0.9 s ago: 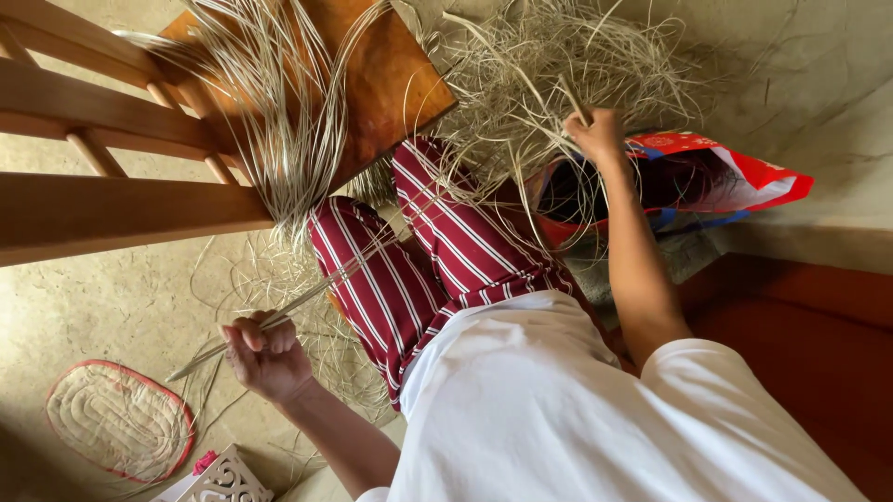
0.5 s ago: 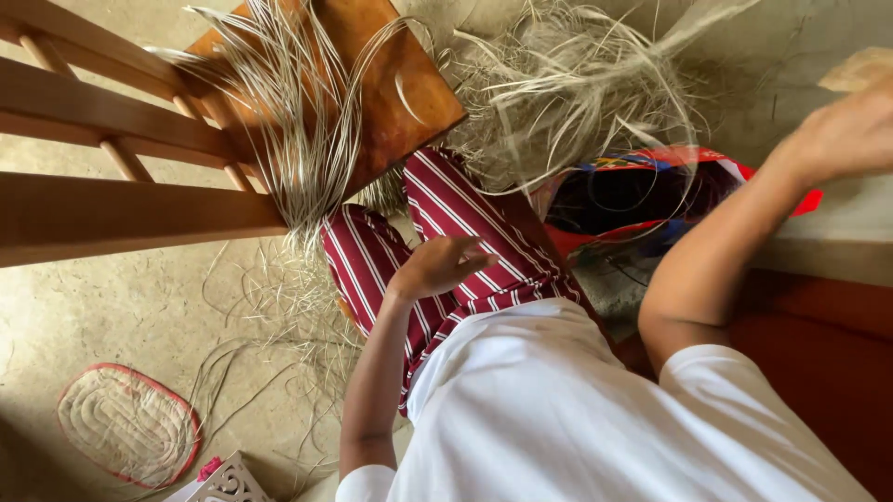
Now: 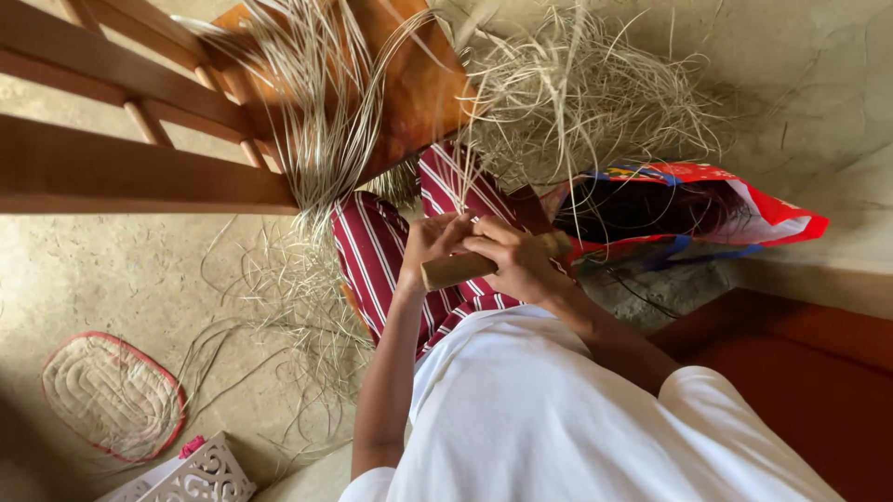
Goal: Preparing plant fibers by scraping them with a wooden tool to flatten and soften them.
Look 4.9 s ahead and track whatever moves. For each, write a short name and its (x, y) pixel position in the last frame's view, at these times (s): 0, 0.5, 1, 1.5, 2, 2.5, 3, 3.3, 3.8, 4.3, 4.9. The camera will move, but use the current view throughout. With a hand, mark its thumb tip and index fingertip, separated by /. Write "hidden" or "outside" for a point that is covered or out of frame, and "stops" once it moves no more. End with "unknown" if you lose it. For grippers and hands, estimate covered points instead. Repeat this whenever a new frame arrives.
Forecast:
flat wooden scraper stick: (491, 258) (513, 200) (522, 204) (519, 202) (495, 218) (622, 141) (558, 169) (649, 117) (587, 136) (514, 162) (445, 233)
small bunch of long pale plant fibers: (467, 160) (497, 142) (506, 150) (504, 148) (496, 129) (463, 159) (418, 214) (413, 240) (416, 175) (386, 223) (411, 239)
left hand: (469, 219)/(477, 225) (477, 224)/(492, 223) (481, 237)/(481, 214) (477, 231)/(480, 220) (481, 233)/(488, 252) (189, 335)/(179, 312) (247, 312)/(242, 309) (148, 424)/(151, 413) (285, 283)/(300, 274) (228, 350)/(236, 339) (337, 294)/(345, 281)
right hand: (477, 261)/(460, 246) (486, 208)/(491, 209) (488, 195)/(496, 206) (480, 196)/(490, 209) (464, 199)/(468, 211) (613, 103)/(597, 112) (552, 126)/(538, 134) (663, 71)/(648, 71) (565, 148)/(566, 166) (488, 131)/(481, 141) (417, 212)/(412, 231)

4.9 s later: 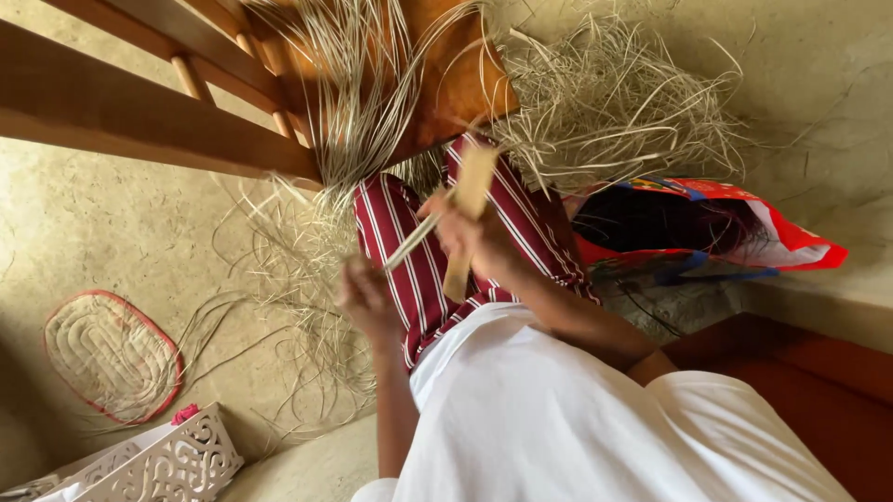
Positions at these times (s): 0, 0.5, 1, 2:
flat wooden scraper stick: (467, 220) (780, 139) (799, 136) (796, 155)
small bunch of long pale plant fibers: (433, 223) (489, 268) (500, 271) (509, 200)
left hand: (353, 271)/(361, 259) (162, 460)/(168, 456) (147, 501)/(144, 445) (258, 334)/(264, 329)
right hand: (443, 196)/(436, 215) (820, 94)/(815, 86) (858, 102)/(854, 90) (842, 117)/(831, 111)

